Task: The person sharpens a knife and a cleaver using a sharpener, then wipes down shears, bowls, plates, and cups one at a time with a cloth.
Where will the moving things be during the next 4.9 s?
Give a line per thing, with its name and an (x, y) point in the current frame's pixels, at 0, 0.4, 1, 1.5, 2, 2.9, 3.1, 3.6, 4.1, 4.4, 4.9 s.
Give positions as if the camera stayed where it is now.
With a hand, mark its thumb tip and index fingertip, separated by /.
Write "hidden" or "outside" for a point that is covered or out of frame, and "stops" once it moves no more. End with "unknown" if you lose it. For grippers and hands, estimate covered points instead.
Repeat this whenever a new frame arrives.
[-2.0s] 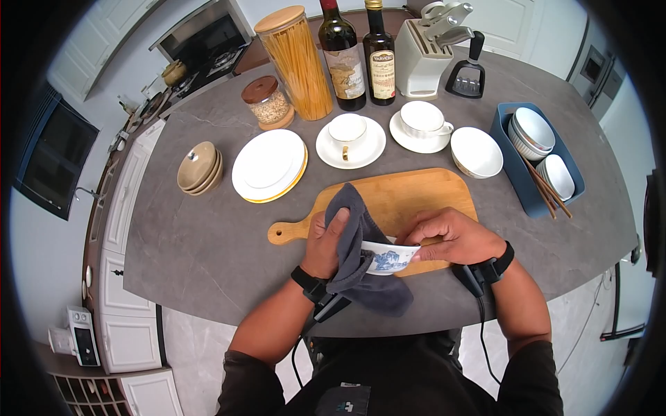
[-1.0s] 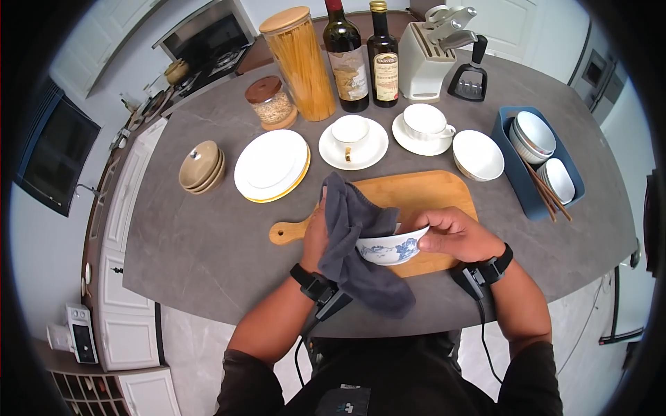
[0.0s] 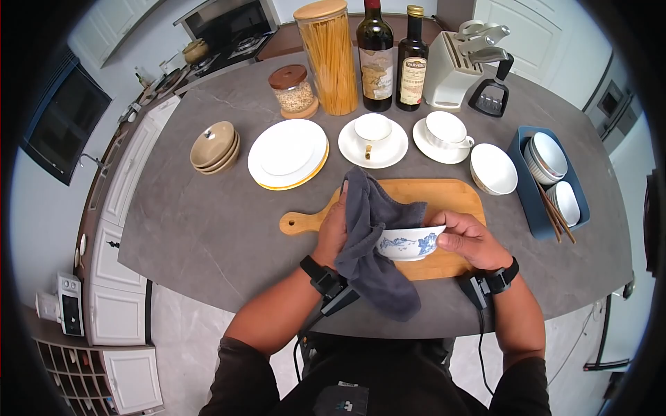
dark grey cloth: (366, 250) (366, 250) (365, 250) (367, 249) (368, 251) (376, 256) (379, 257) (378, 256) (364, 253) (368, 254) (359, 253)
left hand: (341, 182)/(371, 186) (340, 181)/(372, 186) (340, 181)/(372, 187) (341, 181)/(373, 188) (346, 185)/(374, 191) (368, 199)/(383, 223) (373, 206)/(385, 227) (374, 205)/(388, 223) (355, 192)/(368, 200) (363, 197)/(378, 218) (348, 191)/(368, 198)
right hand: (438, 238)/(429, 237) (439, 238)/(427, 236) (439, 237)/(429, 235) (439, 238)/(428, 236) (437, 239)/(428, 236) (431, 241)/(428, 237) (430, 246)/(429, 240) (423, 255)/(425, 245) (428, 249)/(419, 241) (423, 260)/(417, 250) (422, 258)/(415, 249)

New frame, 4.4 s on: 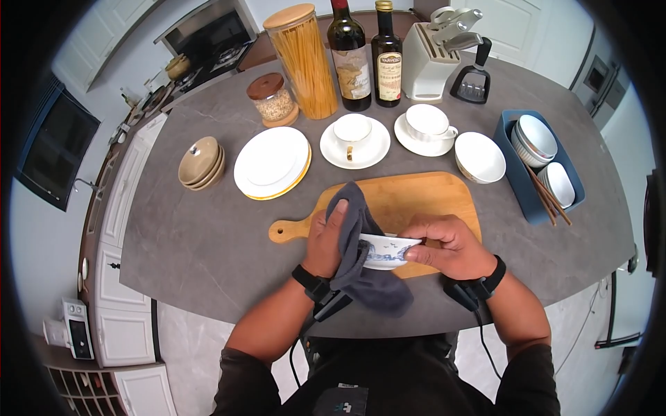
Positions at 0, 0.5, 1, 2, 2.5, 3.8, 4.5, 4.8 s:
white bowl with blue pattern: (385, 252) (381, 246) (379, 244) (381, 241) (382, 242) (390, 230) (398, 242) (390, 238)
left hand: (342, 200)/(360, 220) (329, 196)/(350, 200) (321, 191)/(344, 200) (322, 193)/(345, 197) (333, 200)/(353, 211) (345, 205)/(365, 217) (375, 263)/(384, 247) (361, 243)/(370, 227)
right hand: (408, 258)/(402, 248) (408, 256)/(400, 248) (414, 248)/(402, 242) (413, 243)/(400, 237) (414, 243)/(404, 238) (422, 221)/(412, 220) (423, 224)/(413, 225) (420, 227)/(411, 227)

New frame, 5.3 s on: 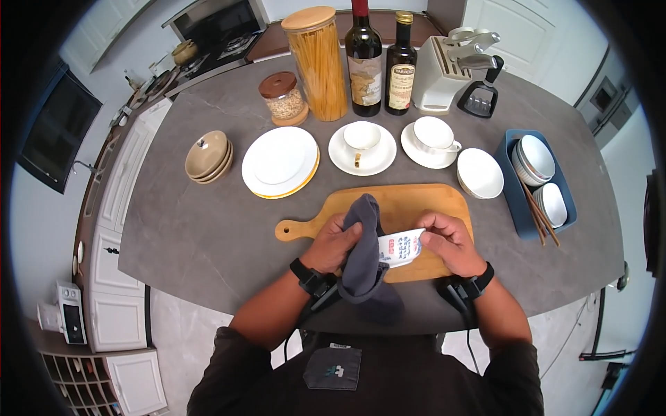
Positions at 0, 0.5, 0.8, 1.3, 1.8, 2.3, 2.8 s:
white bowl with blue pattern: (393, 250) (394, 250) (394, 249) (412, 246) (401, 242) (406, 230) (407, 231)
dark grey cloth: (363, 262) (364, 261) (365, 262) (381, 271) (376, 259) (371, 254) (373, 254)
left hand: (356, 223)/(369, 227) (352, 214)/(369, 222) (353, 218)/(371, 226) (397, 272)/(390, 246) (376, 229)/(380, 227) (369, 221)/(374, 214) (372, 228)/(378, 214)
right hand: (421, 238)/(417, 235) (421, 239)/(417, 237) (421, 240)/(417, 237) (412, 251)/(413, 243) (416, 236)/(416, 233) (433, 220)/(428, 222) (432, 223)/(430, 223)

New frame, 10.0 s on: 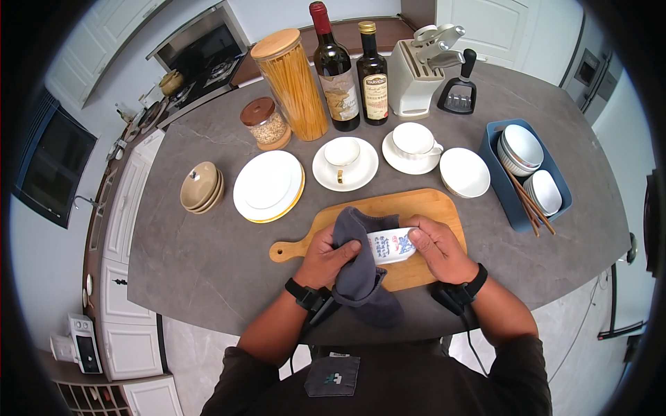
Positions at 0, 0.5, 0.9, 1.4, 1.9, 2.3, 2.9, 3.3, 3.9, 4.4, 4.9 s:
white bowl with blue pattern: (388, 245) (388, 245) (388, 245) (388, 245) (388, 246) (388, 246) (388, 245) (387, 252) (383, 252) (381, 256) (381, 257)
left hand: (357, 242)/(362, 230) (358, 243)/(363, 230) (358, 243)/(363, 229) (357, 244)/(363, 229) (357, 242)/(363, 229) (357, 242)/(363, 229) (357, 242)/(363, 229) (367, 259)/(370, 239) (352, 245)/(363, 240) (352, 252)/(363, 238) (351, 251)/(363, 240)
right hand: (412, 233)/(407, 236) (411, 233)/(409, 239) (412, 233)/(407, 238) (412, 235)/(404, 238) (411, 237)/(403, 238) (411, 237)/(402, 238) (410, 239)/(401, 236) (401, 248)/(390, 237) (409, 248)/(394, 236) (404, 253)/(390, 238) (401, 255)/(391, 240)

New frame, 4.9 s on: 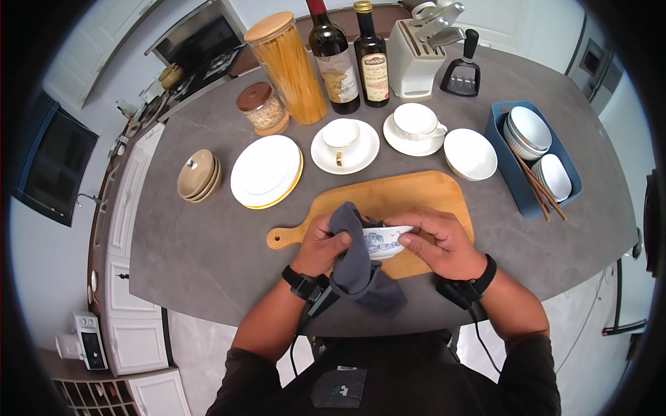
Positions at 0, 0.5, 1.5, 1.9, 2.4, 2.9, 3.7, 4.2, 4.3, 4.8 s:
white bowl with blue pattern: (381, 241) (380, 244) (384, 244) (395, 239) (374, 233) (388, 249) (381, 218) (378, 218) (383, 223) (390, 219)
dark grey cloth: (357, 262) (357, 264) (362, 265) (366, 267) (350, 258) (362, 267) (363, 253) (364, 250) (366, 251) (352, 246)
left hand: (348, 235)/(362, 223) (345, 233)/(359, 225) (361, 240)/(365, 223) (375, 249)/(366, 234) (336, 208)/(351, 207) (369, 243)/(365, 231) (340, 211)/(369, 206) (355, 210)/(363, 206) (357, 213)/(360, 210) (340, 210)/(342, 200)
right hand: (402, 239)/(392, 223) (403, 242)/(393, 226) (402, 243)/(391, 227) (395, 248)/(387, 230) (402, 239)/(389, 225) (392, 259)/(384, 236) (392, 264)/(390, 250) (396, 255)/(399, 229) (399, 239)/(413, 199) (407, 225)/(398, 198)

